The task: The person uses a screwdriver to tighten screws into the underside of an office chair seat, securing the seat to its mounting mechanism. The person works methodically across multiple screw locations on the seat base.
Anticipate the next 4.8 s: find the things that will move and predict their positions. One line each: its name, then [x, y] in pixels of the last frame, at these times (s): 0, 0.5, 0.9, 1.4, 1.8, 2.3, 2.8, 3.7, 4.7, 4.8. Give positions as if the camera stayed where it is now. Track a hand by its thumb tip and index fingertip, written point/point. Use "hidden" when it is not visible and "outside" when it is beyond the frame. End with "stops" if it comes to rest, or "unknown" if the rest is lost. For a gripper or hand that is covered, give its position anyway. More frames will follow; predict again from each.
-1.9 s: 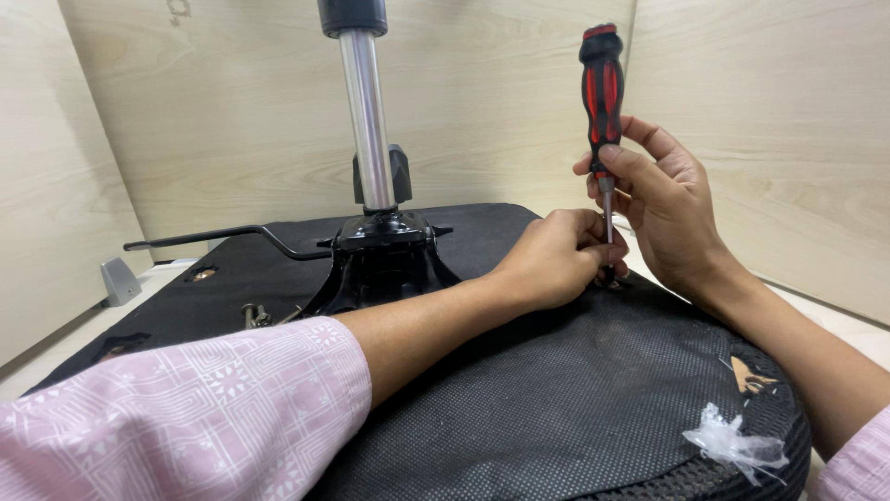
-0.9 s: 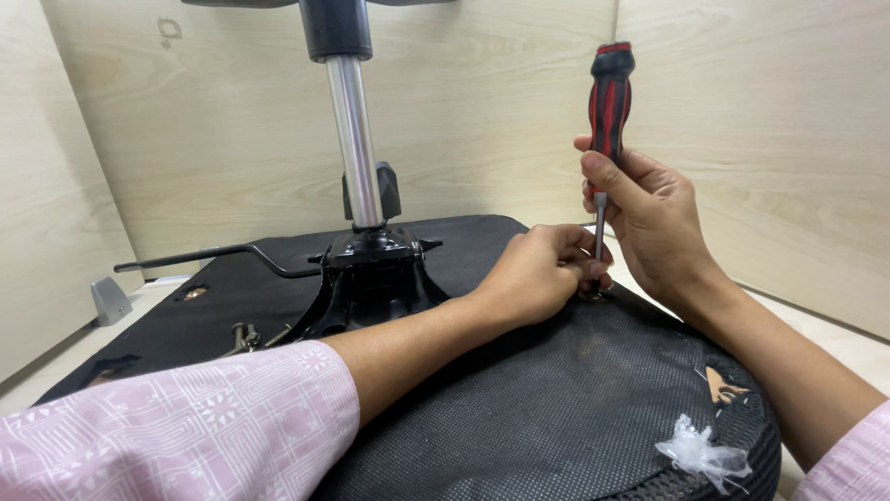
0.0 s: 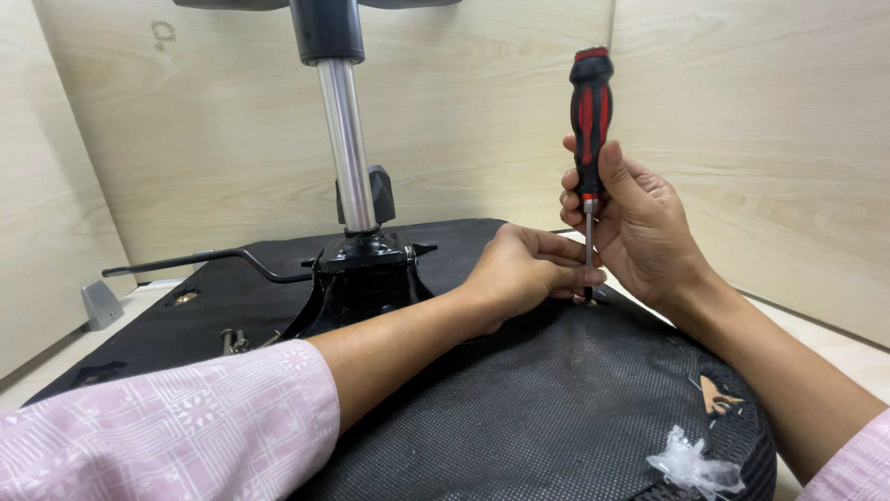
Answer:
red and black screwdriver: [590, 153] [608, 152] [601, 154] [606, 154] [620, 154] [621, 152] [614, 150] [619, 143] stops
left hand: [598, 276]/[593, 267] [603, 279]/[593, 262] [603, 256]/[595, 249] [613, 263]/[592, 256] [608, 240]/[617, 255] [606, 246]/[612, 253] [610, 245]/[612, 235] [609, 264]/[595, 226] [606, 253]/[608, 250] [608, 256]/[606, 250]
right hand: [617, 147]/[575, 157] [617, 151]/[593, 153] [620, 145]/[582, 144] [629, 133]/[591, 137] [629, 129]/[605, 132] [647, 125]/[615, 144] [646, 125]/[589, 130] [605, 152]/[614, 113] [653, 137]/[592, 147] [657, 125]/[600, 139]

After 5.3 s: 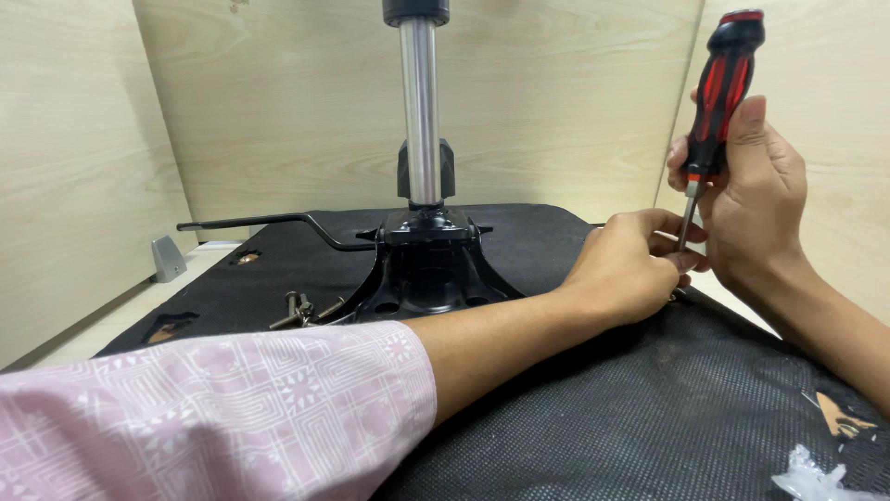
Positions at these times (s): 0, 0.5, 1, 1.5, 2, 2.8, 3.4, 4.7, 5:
red and black screwdriver: [709, 128] [719, 122] [724, 111] [729, 122] [753, 115] [727, 124] [707, 127] [684, 126] [714, 129]
left hand: [694, 254]/[694, 238] [696, 250]/[689, 257] [696, 252]/[693, 251] [698, 253]/[699, 244] [697, 263]/[699, 257] [698, 261]/[688, 246] [693, 253]/[679, 226] [692, 254]/[695, 249] [691, 257]/[695, 254]
right hand: [765, 97]/[691, 116] [683, 136]/[706, 117] [728, 120]/[693, 130] [766, 115]/[691, 137] [749, 120]/[721, 133] [765, 118]/[697, 131] [745, 120]/[706, 125] [688, 143]/[680, 118] [740, 125]/[691, 118]

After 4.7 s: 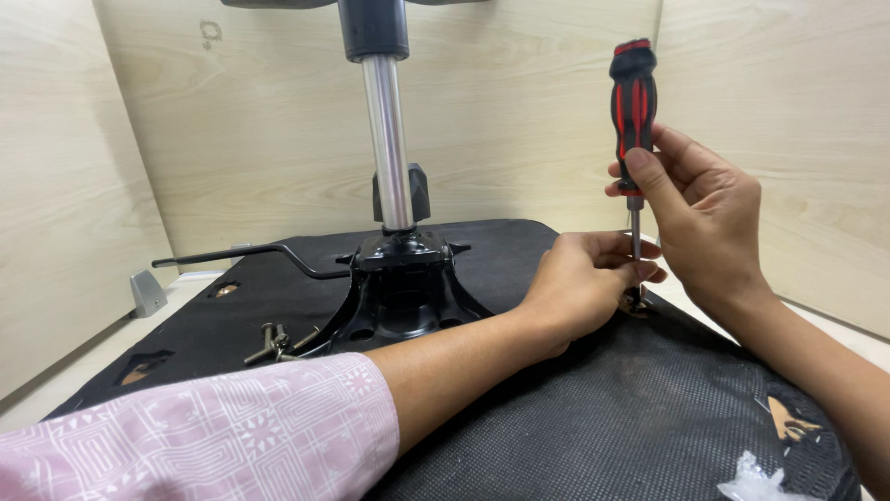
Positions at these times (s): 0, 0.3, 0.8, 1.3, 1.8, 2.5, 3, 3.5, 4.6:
red and black screwdriver: [634, 142] [661, 144] [651, 140] [644, 139] [626, 151] [647, 144] [678, 143] [695, 143] [682, 147]
left hand: [653, 262]/[657, 257] [652, 265]/[658, 261] [647, 265]/[650, 262] [650, 268]/[641, 262] [654, 271]/[642, 272] [649, 273]/[647, 249] [659, 275]/[651, 255] [656, 284]/[651, 263] [657, 279]/[645, 264]
right hand: [636, 159]/[629, 135] [681, 140]/[640, 135] [647, 151]/[637, 136] [643, 146]/[643, 131] [631, 159]/[621, 129] [649, 141]/[628, 129] [639, 147]/[649, 126] [699, 140]/[685, 125] [696, 134]/[719, 82]

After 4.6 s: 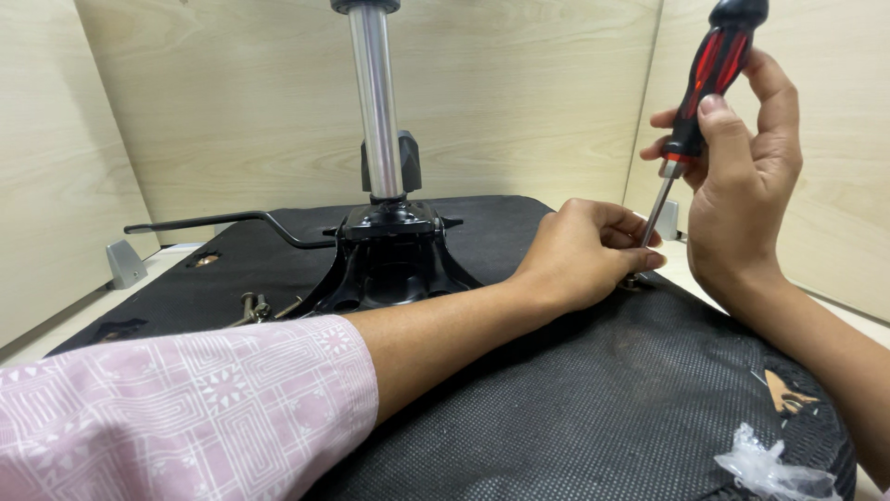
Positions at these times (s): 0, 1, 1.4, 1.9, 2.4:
red and black screwdriver: [693, 117] [693, 111] [679, 113] [715, 103] [732, 111]
left hand: [660, 259]/[647, 243] [656, 245]/[649, 239] [658, 245]/[650, 244] [663, 256]/[649, 248] [667, 248]/[666, 237]
right hand: [710, 102]/[735, 46] [656, 114]/[681, 76] [701, 112]/[671, 92] [669, 101]/[683, 103] [748, 93]/[692, 127]

